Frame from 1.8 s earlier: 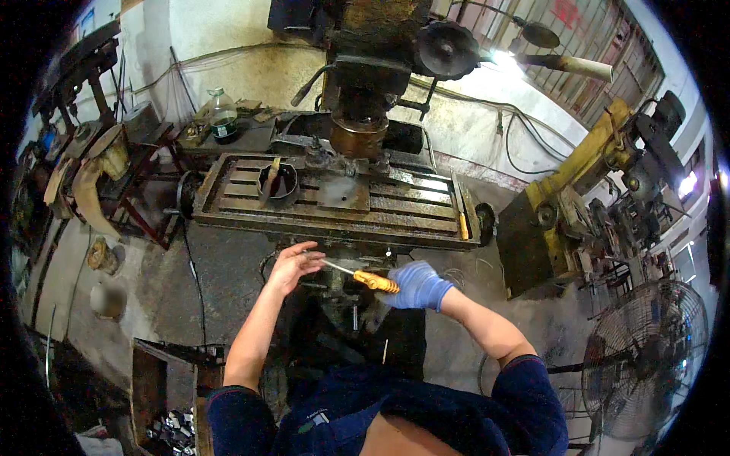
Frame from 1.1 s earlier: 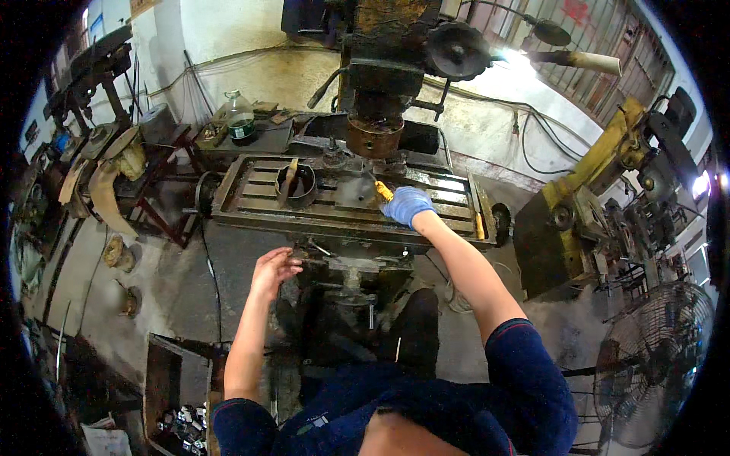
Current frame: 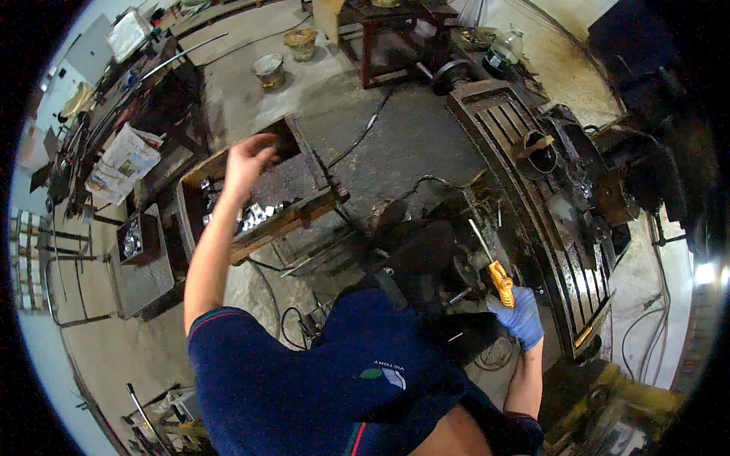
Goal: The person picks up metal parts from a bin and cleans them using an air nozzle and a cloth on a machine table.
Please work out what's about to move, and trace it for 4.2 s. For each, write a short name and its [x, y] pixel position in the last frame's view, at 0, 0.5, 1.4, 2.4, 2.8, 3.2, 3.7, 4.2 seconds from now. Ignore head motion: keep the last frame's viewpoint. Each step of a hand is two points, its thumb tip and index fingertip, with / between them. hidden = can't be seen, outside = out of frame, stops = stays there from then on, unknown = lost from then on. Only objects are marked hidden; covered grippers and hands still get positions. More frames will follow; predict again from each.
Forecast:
yellow air blow gun: [498, 279] [498, 281] [507, 289] [537, 289] stops
small square metal part: hidden hidden [482, 209] [556, 210] [570, 207] [574, 204] stops
left hand: [273, 150]/[273, 139] [243, 196]/[242, 190] [490, 197]/[481, 202] [553, 210]/[558, 202] [565, 209]/[570, 205] [570, 208]/[569, 196] [568, 207]/[564, 194] [568, 207]/[561, 195]
right hand: [488, 304]/[497, 299] [485, 304]/[494, 297] [493, 306]/[502, 314] [531, 288]/[531, 294] [536, 321]/[538, 321] [580, 342]/[582, 340] unknown

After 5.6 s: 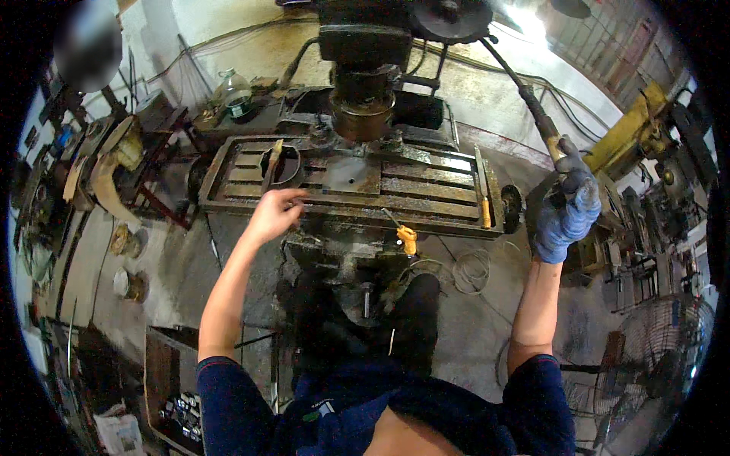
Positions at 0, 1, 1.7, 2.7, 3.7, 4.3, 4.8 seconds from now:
yellow air blow gun: [406, 236] [406, 236] [406, 236] [406, 236] [278, 303] [365, 221] [388, 203]
long machine feed lever: [542, 120] [545, 132] [548, 110] [588, 26] stops
small square metal part: hidden hidden [149, 367] [180, 275] [246, 270] [240, 279] [259, 270]
left hand: [300, 207]/[306, 194] [185, 395]/[179, 395] [148, 367]/[144, 365] [172, 271]/[171, 275] [235, 267]/[238, 267] [233, 276]/[235, 275] [254, 263]/[257, 264]
right hand: [586, 183]/[565, 171] [568, 168]/[565, 157] [600, 169]/[580, 157] [427, 250]/[430, 246] [288, 316]/[315, 303] [364, 245]/[389, 249] [384, 223]/[403, 225]

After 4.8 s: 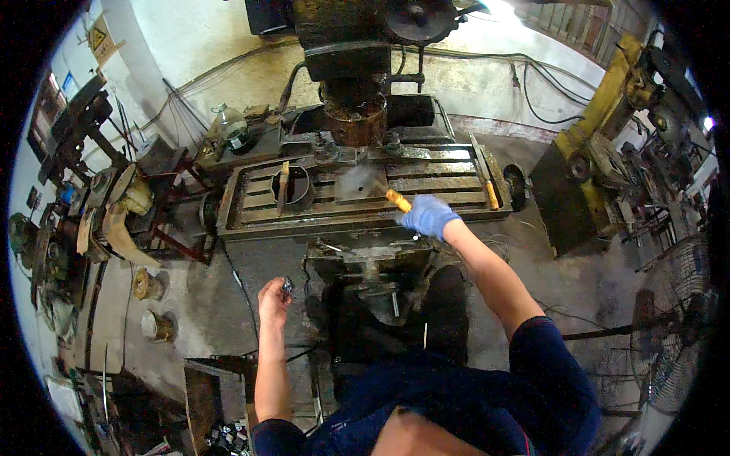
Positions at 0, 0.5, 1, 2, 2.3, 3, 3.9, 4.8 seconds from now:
yellow air blow gun: [398, 201] [427, 197] [420, 228] stops
long machine feed lever: outside outside outside outside [540, 45] [528, 84] [531, 85] [516, 99]
wooden-handled oil brush: [283, 186] [283, 186] [283, 186] [283, 186] [283, 186] [283, 186] [324, 167] [359, 170]
small square metal part: [286, 286] [343, 209] [354, 178] [357, 158] [361, 157] [317, 171] hidden hidden
left hand: [281, 280]/[283, 280] [344, 205]/[342, 207] [355, 184]/[352, 176] [358, 162]/[343, 156] [363, 163]/[347, 157] [320, 178]/[314, 163] [325, 166]/[323, 163] [341, 179]/[341, 175]
right hand: [398, 220]/[416, 220] [422, 214]/[423, 206] [416, 235]/[431, 236] [612, 24]/[596, 1] [631, 83]/[608, 64] [588, 132]/[568, 127] [586, 130]/[566, 121] [569, 150]/[549, 153]

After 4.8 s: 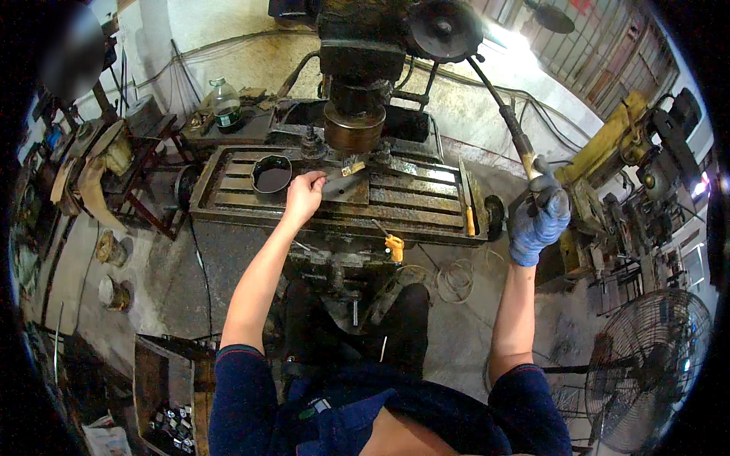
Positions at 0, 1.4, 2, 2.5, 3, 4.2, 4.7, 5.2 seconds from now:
yellow air blow gun: [394, 245] [394, 245] [394, 245] [394, 245] [397, 242] [370, 283] [340, 295] [340, 297]
long machine feed lever: [517, 133] [537, 124] [589, 98] [575, 44] stops
wooden-handled oil brush: [342, 173] [342, 171] [337, 163] [264, 163] [263, 172] stops
small square metal part: hidden hidden hidden hidden hidden [300, 261] [286, 270] hidden
left hand: [322, 179]/[323, 175] [322, 181]/[322, 176] [319, 171]/[318, 166] [257, 177]/[255, 170] [234, 197]/[230, 186] [293, 263]/[298, 252] [281, 268]/[287, 262] [154, 384]/[146, 375]
right hand: [559, 192]/[538, 191] [579, 164]/[560, 152] [622, 86]/[607, 79] [505, 208]/[508, 209] [386, 255]/[392, 252] [377, 304]/[399, 295] [352, 310]/[370, 300] [353, 312]/[361, 302]

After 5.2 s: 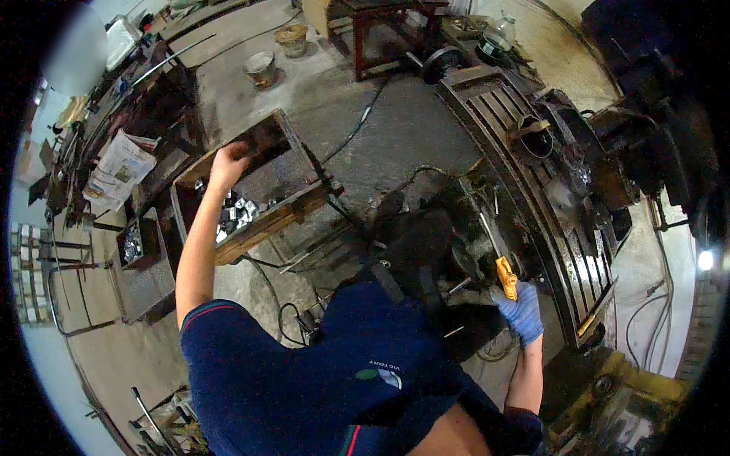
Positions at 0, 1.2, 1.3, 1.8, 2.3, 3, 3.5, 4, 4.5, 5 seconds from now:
yellow air blow gun: [505, 276] [461, 271] [455, 265] [518, 270] [602, 267] [547, 279] stops
small square metal part: hidden [301, 142] [339, 144] [476, 186] [465, 187] [521, 212] [567, 194] [573, 189] stops
left hand: [249, 159]/[248, 145] [308, 140]/[309, 138] [342, 147]/[341, 146] [482, 185]/[484, 181] [454, 189]/[456, 187] [518, 210]/[518, 207] [565, 201]/[565, 191] [569, 195]/[571, 187] [565, 189]/[567, 178] [568, 192]/[561, 180]
right hand: [491, 294]/[498, 292] [450, 291]/[464, 290] [443, 284]/[460, 286] [505, 280]/[514, 279] [578, 273]/[579, 276] [533, 281]/[535, 290] [510, 333]/[513, 333] [522, 345]/[523, 343] unknown

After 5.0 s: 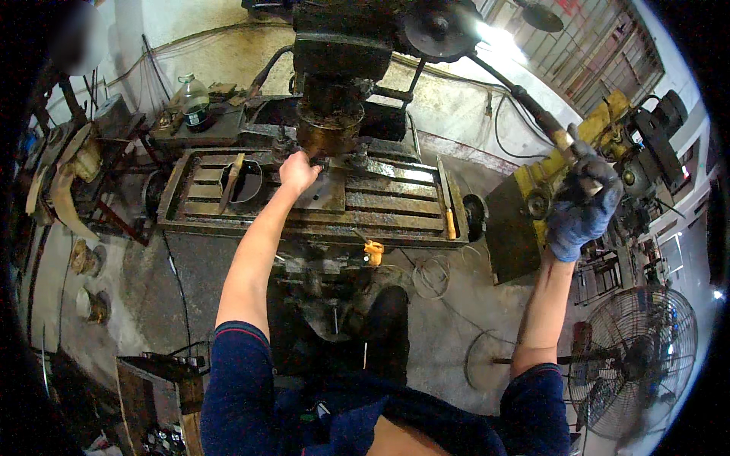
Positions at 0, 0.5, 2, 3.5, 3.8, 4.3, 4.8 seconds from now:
yellow air blow gun: [373, 250] [373, 250] [373, 250] [373, 250] [373, 249] [395, 229] [336, 217]
long machine feed lever: [544, 120] [528, 132] [527, 144] [567, 73] [570, 62] stops
small square metal part: hidden hidden hidden [121, 318] [131, 313] [146, 318] [177, 295]
left hand: [319, 168]/[305, 168] [317, 171]/[308, 164] [173, 415]/[170, 415] [111, 313]/[111, 313] [121, 306]/[119, 307] [135, 309]/[135, 311] [166, 290]/[168, 289]
right hand: [617, 189]/[589, 167] [586, 205]/[564, 192] [553, 191]/[547, 175] [582, 157]/[586, 145] [377, 259]/[378, 258] [382, 244]/[398, 223] [342, 235]/[363, 233]

